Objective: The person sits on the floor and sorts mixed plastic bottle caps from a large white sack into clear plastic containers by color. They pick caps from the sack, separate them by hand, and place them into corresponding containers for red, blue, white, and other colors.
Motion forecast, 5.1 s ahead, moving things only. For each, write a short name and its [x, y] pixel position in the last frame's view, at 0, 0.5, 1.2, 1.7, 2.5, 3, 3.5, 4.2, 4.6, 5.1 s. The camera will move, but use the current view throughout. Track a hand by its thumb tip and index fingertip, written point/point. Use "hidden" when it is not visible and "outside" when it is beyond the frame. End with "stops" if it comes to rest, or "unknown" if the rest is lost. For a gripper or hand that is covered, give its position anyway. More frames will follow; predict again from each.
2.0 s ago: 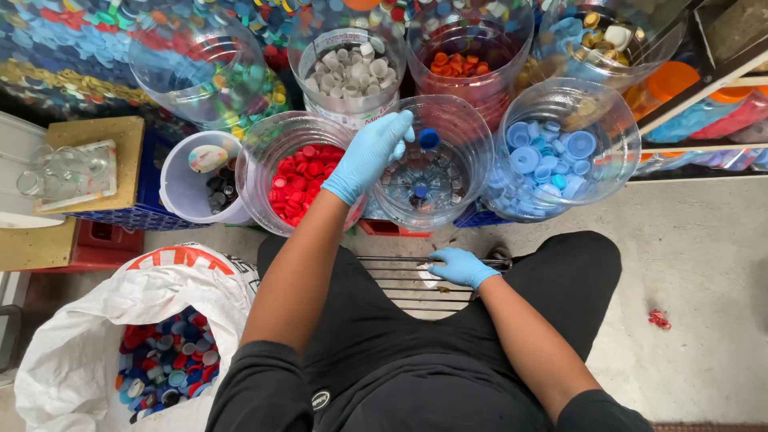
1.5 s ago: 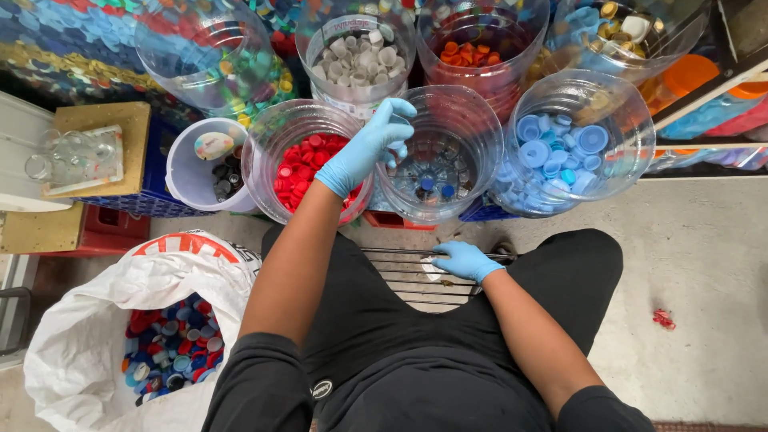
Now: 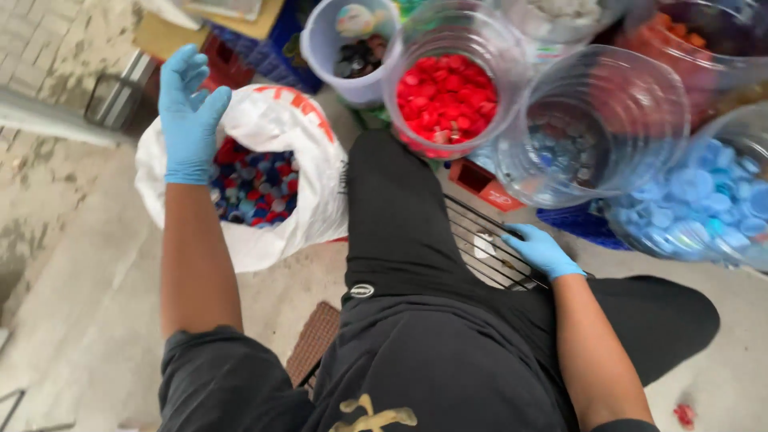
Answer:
handful of mixed bottle caps: hidden hidden [246, 160] [234, 163] [225, 172] [223, 164] [252, 157] [539, 197] [533, 212] [525, 240]
left hand: [225, 95]/[193, 53] [308, 187]/[289, 159] [263, 173]/[257, 159] [255, 177]/[236, 142] [219, 143]/[223, 138] [213, 137]/[216, 142] [242, 125]/[249, 131] [552, 168]/[555, 169] [549, 176]/[554, 181] [562, 208]/[561, 212]
right hand: [502, 236]/[504, 226] [501, 237]/[507, 228] [499, 237]/[505, 228] [501, 240]/[506, 231] [500, 240]/[504, 231] [500, 239]/[506, 229] [497, 234]/[494, 214] [525, 229]/[536, 205] [549, 225]/[569, 210] [571, 218]/[579, 196]

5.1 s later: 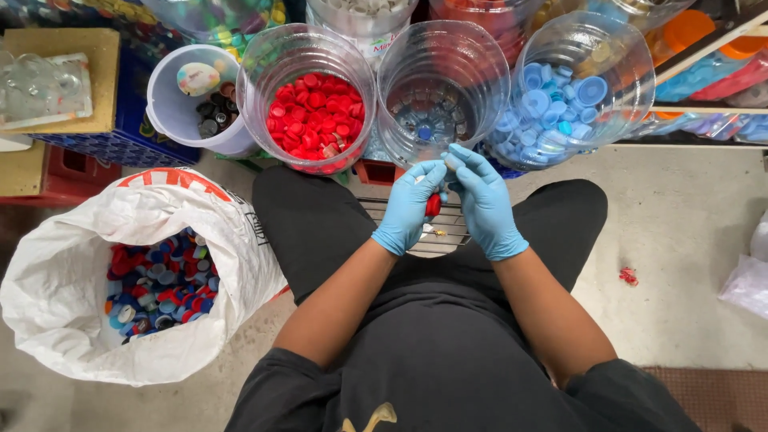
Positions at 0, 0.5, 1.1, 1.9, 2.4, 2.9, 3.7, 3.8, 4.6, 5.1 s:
handful of mixed bottle caps: [433, 204] [429, 206] [430, 205] [430, 201] [426, 192] [423, 159] [391, 169] [382, 173] [361, 183] [331, 136]
yellow cap liner: hidden hidden [449, 167] [452, 164] outside hidden hidden hidden hidden hidden
red bottle cap: hidden hidden hidden hidden hidden hidden [403, 153] [390, 143] hidden hidden
white bottle cap: hidden hidden hidden hidden hidden hidden [387, 160] [380, 163] [354, 174] hidden
left hand: [447, 164]/[448, 167] [445, 169]/[446, 172] [444, 167]/[446, 171] [445, 165]/[444, 171] [439, 154]/[442, 156] [423, 119]/[428, 122] [388, 142]/[395, 149] [380, 146]/[386, 151] [353, 153]/[364, 156] [317, 98]/[324, 98]
right hand: [456, 168]/[454, 148] [443, 177]/[453, 157] [456, 162]/[464, 152] [483, 150]/[484, 103] outside [501, 61]/[484, 39] [403, 168]/[393, 143] [390, 156]/[379, 130] [324, 90]/[306, 70] [327, 101]/[311, 77]

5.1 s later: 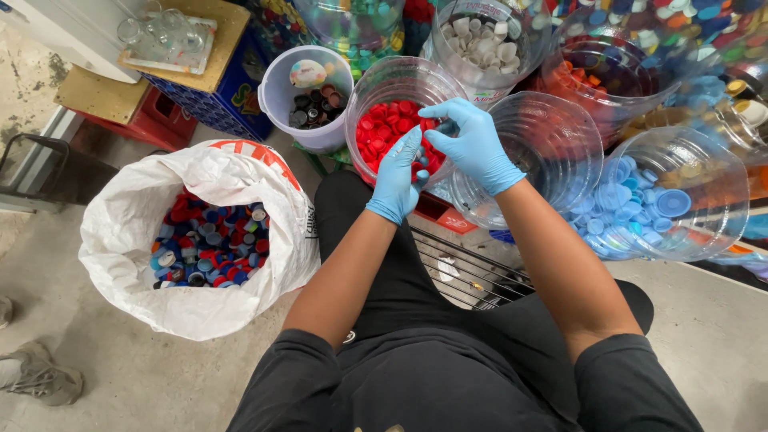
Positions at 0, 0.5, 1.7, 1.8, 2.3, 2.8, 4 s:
handful of mixed bottle caps: [418, 166] [418, 162] [407, 153] [406, 152] [401, 154] [411, 166] [437, 174]
white bottle cap: hidden hidden [404, 137] [405, 137] [396, 147] [423, 145] hidden
left hand: [420, 129]/[423, 130] [430, 126]/[431, 129] [396, 113]/[410, 122] [396, 115]/[411, 124] [384, 118]/[408, 129] [400, 123]/[427, 139] [444, 138]/[451, 133]
right hand: [428, 134]/[424, 110] [430, 138]/[426, 113] [407, 175]/[402, 152] [408, 172]/[402, 152] [414, 147]/[414, 109] [417, 159]/[415, 132] [451, 158]/[429, 123]

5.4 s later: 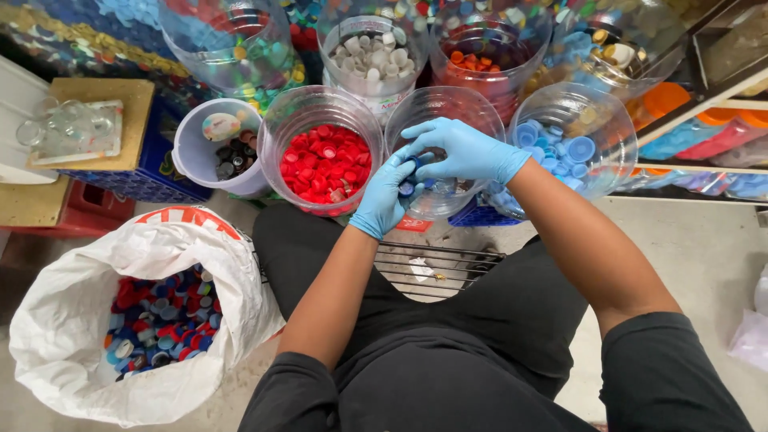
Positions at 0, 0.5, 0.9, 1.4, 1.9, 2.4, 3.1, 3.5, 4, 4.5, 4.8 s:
handful of mixed bottle caps: hidden hidden hidden hidden hidden hidden [158, 287] [154, 302] [146, 321] [174, 208] [329, 28]
left hand: [414, 158]/[417, 142] [389, 142]/[418, 143] [386, 138]/[417, 140] [331, 157]/[350, 149] [126, 271]/[135, 267] [228, 288]/[199, 268] [176, 292]/[173, 280] [165, 296]/[162, 286] [154, 293]/[156, 291] [207, 208]/[204, 204] [344, 31]/[333, 34]
right hand: [413, 176]/[402, 157] [420, 178]/[408, 143] [417, 178]/[407, 152] [444, 122]/[443, 90] [430, 160]/[414, 141] [428, 173]/[407, 158] [443, 174]/[423, 163] [445, 174]/[425, 163] [445, 178]/[426, 168] [438, 189]/[423, 181] [404, 253]/[391, 246]

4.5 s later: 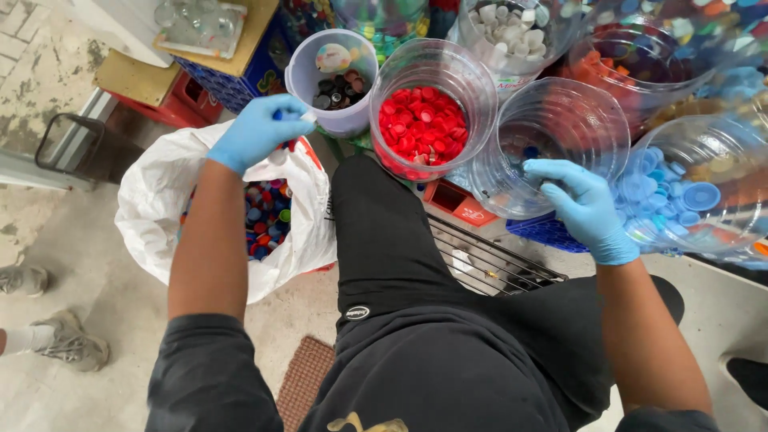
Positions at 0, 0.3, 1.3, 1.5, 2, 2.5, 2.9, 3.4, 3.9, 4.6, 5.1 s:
handful of mixed bottle caps: [286, 120] outside [529, 3] [569, 36] [705, 136] [708, 133] [653, 98] [607, 87] outside outside [482, 52]
left hand: [313, 131]/[312, 126] outside outside [610, 30]/[610, 32] [760, 139]/outside [755, 134]/[765, 137] [679, 98]/[696, 100] [625, 82]/[639, 73] outside outside [481, 56]/[492, 55]
right hand: [541, 185]/[527, 172] [478, 237]/[464, 227] [473, 230]/[460, 225] [472, 231]/[459, 226] [479, 235]/[466, 233] [471, 238]/[458, 234] [473, 238]/[460, 234] [467, 240]/[458, 236] stops

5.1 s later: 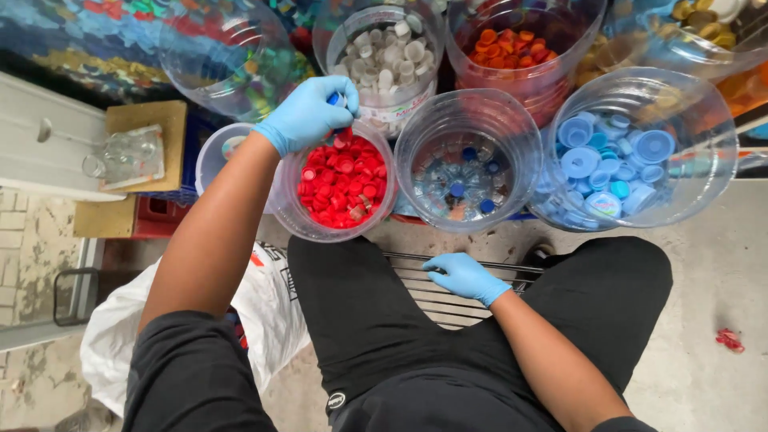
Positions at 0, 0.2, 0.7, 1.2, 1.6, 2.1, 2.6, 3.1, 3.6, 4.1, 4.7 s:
handful of mixed bottle caps: [340, 118] [308, 144] [312, 134] [414, 160] [443, 189] [441, 196] [434, 212] [432, 214] [428, 225] [430, 225] [390, 252]
dark blue bottle cap: hidden hidden hidden [422, 162] [451, 187] [450, 191] [445, 207] [460, 171] hidden hidden hidden
left hand: [342, 120]/[350, 118] [328, 152]/[329, 141] [333, 139]/[333, 129] [432, 146]/[433, 141] [460, 165]/[460, 160] [455, 163]/[460, 160] [444, 167]/[457, 167] [446, 180]/[462, 178] [436, 181]/[456, 186] [432, 177]/[456, 191] [386, 201]/[395, 235]
right hand: [428, 276]/[422, 268] [428, 277]/[422, 272] [430, 276]/[425, 272] [441, 254]/[428, 243] [460, 223]/[461, 200] [463, 212]/[459, 186] [440, 217]/[428, 199] [458, 184]/[455, 160] [461, 157]/[459, 126] [432, 222]/[419, 191] [368, 20]/outside

